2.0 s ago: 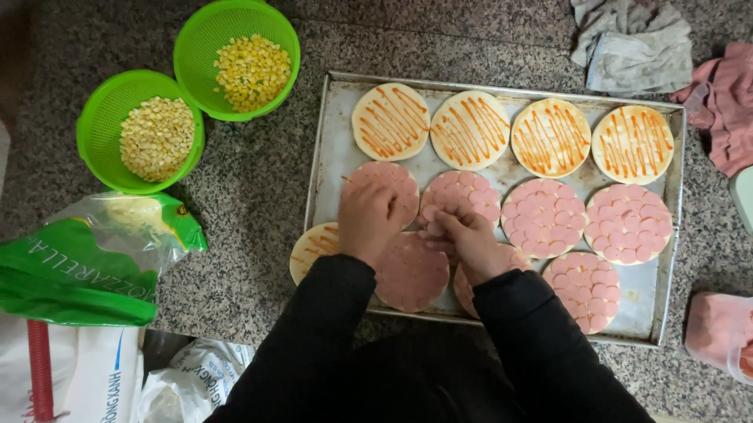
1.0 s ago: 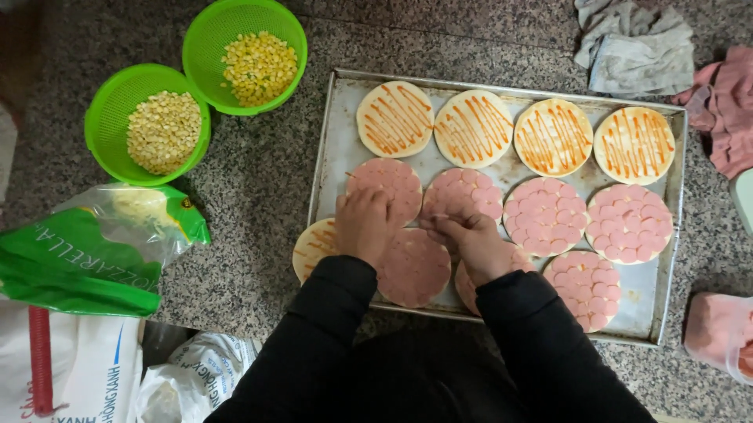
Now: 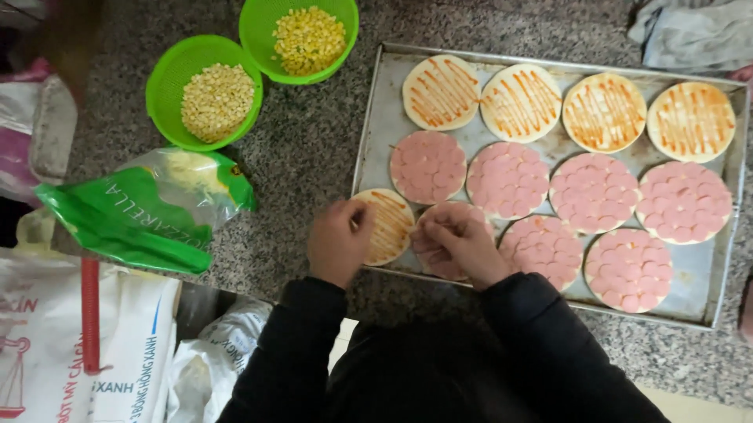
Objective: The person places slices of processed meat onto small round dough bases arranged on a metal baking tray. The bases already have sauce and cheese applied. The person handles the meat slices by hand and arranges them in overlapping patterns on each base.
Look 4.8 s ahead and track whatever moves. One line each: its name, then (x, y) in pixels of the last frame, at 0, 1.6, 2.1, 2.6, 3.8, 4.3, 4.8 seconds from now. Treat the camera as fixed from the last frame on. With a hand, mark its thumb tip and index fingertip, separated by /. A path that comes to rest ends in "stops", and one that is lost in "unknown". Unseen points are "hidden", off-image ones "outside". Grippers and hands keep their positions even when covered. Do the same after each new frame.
round pink meat slice: (424, 233) hidden hidden hidden hidden hidden (375, 197)
left hand: (369, 208)/(366, 214) (474, 236)/(485, 209) (470, 238)/(508, 200) outside outside outside outside
right hand: (423, 228)/(418, 222) (467, 158)/(444, 154) (582, 242)/(577, 190) outside outside outside outside

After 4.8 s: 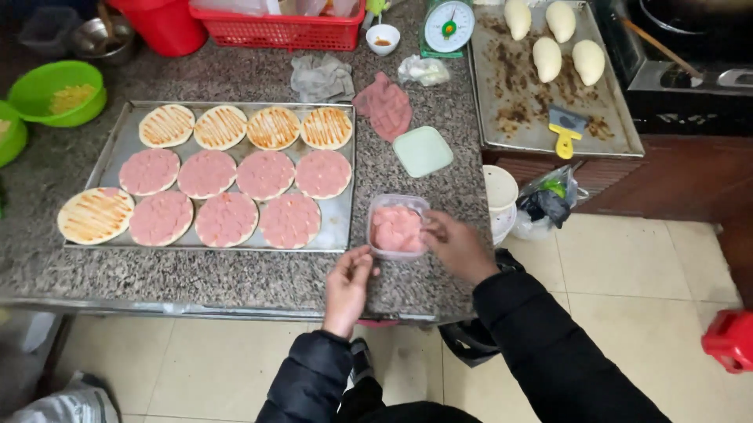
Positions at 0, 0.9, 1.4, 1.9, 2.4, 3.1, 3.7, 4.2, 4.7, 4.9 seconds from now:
handful of pink meat slices: (398, 227) (389, 233) (385, 233) (396, 211) (340, 237) (114, 273) (101, 214) (140, 212) (148, 216) (131, 209)
left hand: (367, 256)/(369, 248) (352, 241)/(358, 236) (352, 246)/(357, 240) (358, 242)/(361, 237) (325, 236)/(323, 228) (116, 274)/(119, 275) (77, 218)/(78, 225) (84, 200)/(87, 205) (103, 200)/(94, 211) (105, 202)/(95, 211)
right hand: (425, 234)/(425, 214) (382, 240)/(382, 224) (387, 237)/(380, 223) (402, 209)/(395, 202) (337, 228)/(342, 234) (107, 270)/(119, 279) (92, 207)/(100, 221) (131, 207)/(136, 217) (143, 211)/(143, 218) (124, 205)/(123, 209)

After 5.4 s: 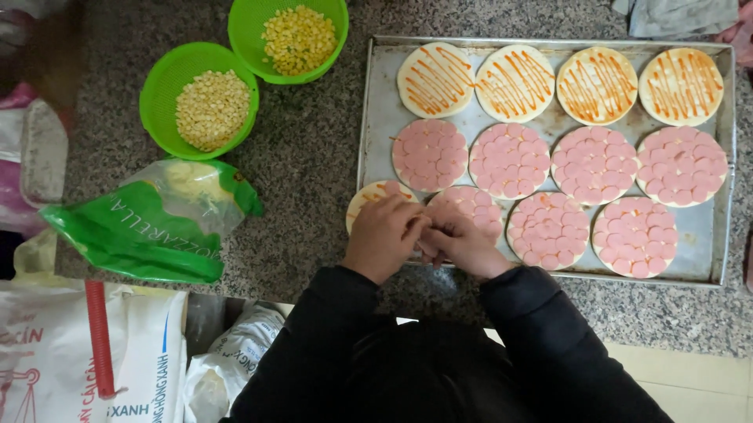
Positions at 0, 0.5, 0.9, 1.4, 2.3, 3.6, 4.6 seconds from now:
left hand: (425, 218)/(421, 215) (384, 214)/(378, 219) (387, 210)/(377, 221) (416, 231)/(414, 224) (380, 227)/(374, 242) (367, 242)/(363, 248) (386, 239)/(373, 243)
right hand: (419, 231)/(416, 237) (429, 221)/(420, 222) (430, 228)/(424, 220) (413, 236)/(414, 228) (426, 231)/(427, 230) (426, 228)/(427, 228) (432, 231)/(430, 236)

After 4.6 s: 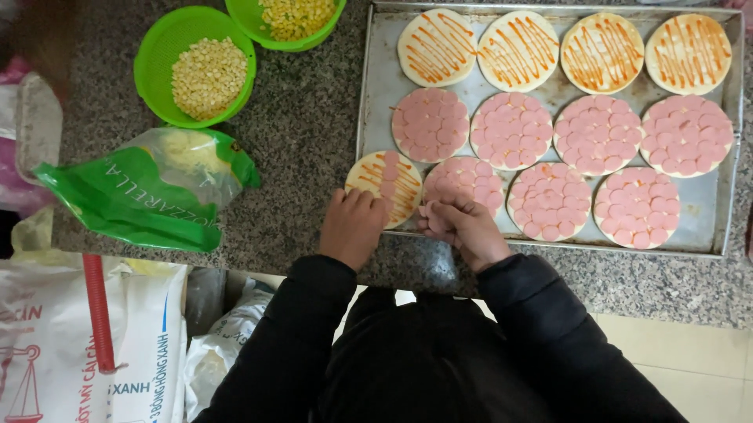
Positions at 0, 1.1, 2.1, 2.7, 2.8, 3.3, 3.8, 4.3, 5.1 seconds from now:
handful of pink meat slices: (437, 217) (411, 216) (410, 180) (421, 174) (425, 172) (422, 169) (423, 170) (419, 177) (409, 178)
left hand: (385, 211)/(372, 215) (395, 210)/(395, 211) (404, 181)/(388, 187) (350, 148)/(346, 160) (363, 159)/(356, 164) (374, 155)/(364, 163) (377, 155)/(366, 159) (408, 169)/(402, 167) (395, 176)/(391, 176)
right hand: (431, 201)/(430, 207) (402, 209)/(399, 202) (410, 176)/(409, 169) (417, 159)/(418, 164) (422, 154)/(423, 165) (420, 153)/(422, 161) (423, 149)/(419, 161) (416, 161)/(414, 166) (407, 167)/(400, 162)

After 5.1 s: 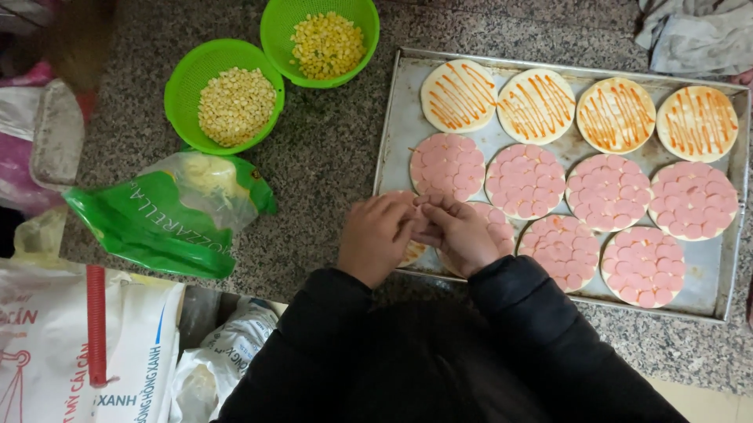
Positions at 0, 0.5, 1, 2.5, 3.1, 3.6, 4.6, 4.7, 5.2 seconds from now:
handful of pink meat slices: (424, 219) (412, 222) (415, 221) (417, 222) (409, 238) (410, 239) (403, 240) (405, 243) (410, 247)
left hand: (413, 220)/(408, 219) (399, 213)/(397, 214) (402, 218)/(398, 218) (370, 204)/(365, 216) (356, 214)/(352, 221) (367, 213)/(359, 224) (378, 232)/(377, 230) (390, 238)/(386, 235) (357, 228)/(356, 234)
right hand: (422, 208)/(416, 202) (407, 217)/(404, 213) (411, 211)/(410, 204) (413, 215)/(410, 211) (400, 237)/(400, 226) (408, 225)/(403, 226) (402, 230)/(400, 229) (403, 231)/(402, 230) (412, 231)/(406, 233)

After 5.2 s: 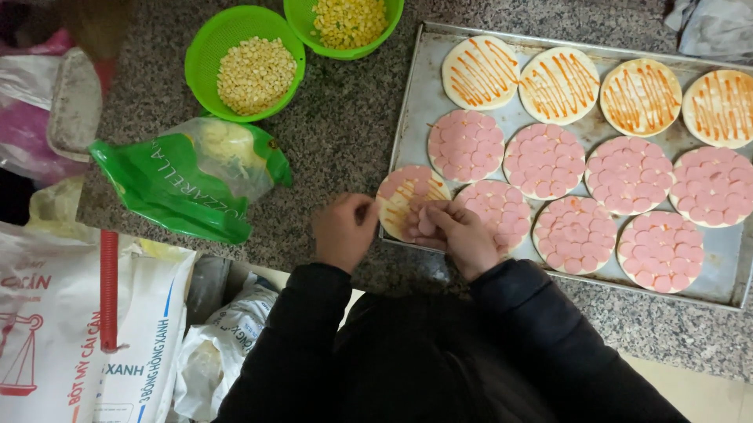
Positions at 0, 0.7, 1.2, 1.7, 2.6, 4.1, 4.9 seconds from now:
handful of pink meat slices: (426, 222) (422, 227) (415, 232) (414, 234) (422, 226) (434, 227) (434, 222)
left hand: (374, 201)/(372, 208) (380, 206)/(375, 213) (402, 217)/(398, 217) (389, 213)/(387, 216) (382, 217)/(374, 224) (395, 223)/(382, 236) (427, 208)/(422, 208)
right hand: (429, 207)/(422, 209) (422, 218)/(419, 214) (411, 220)/(409, 217) (414, 220)/(410, 217) (420, 222)/(419, 216) (440, 210)/(434, 217) (432, 213)/(429, 208)

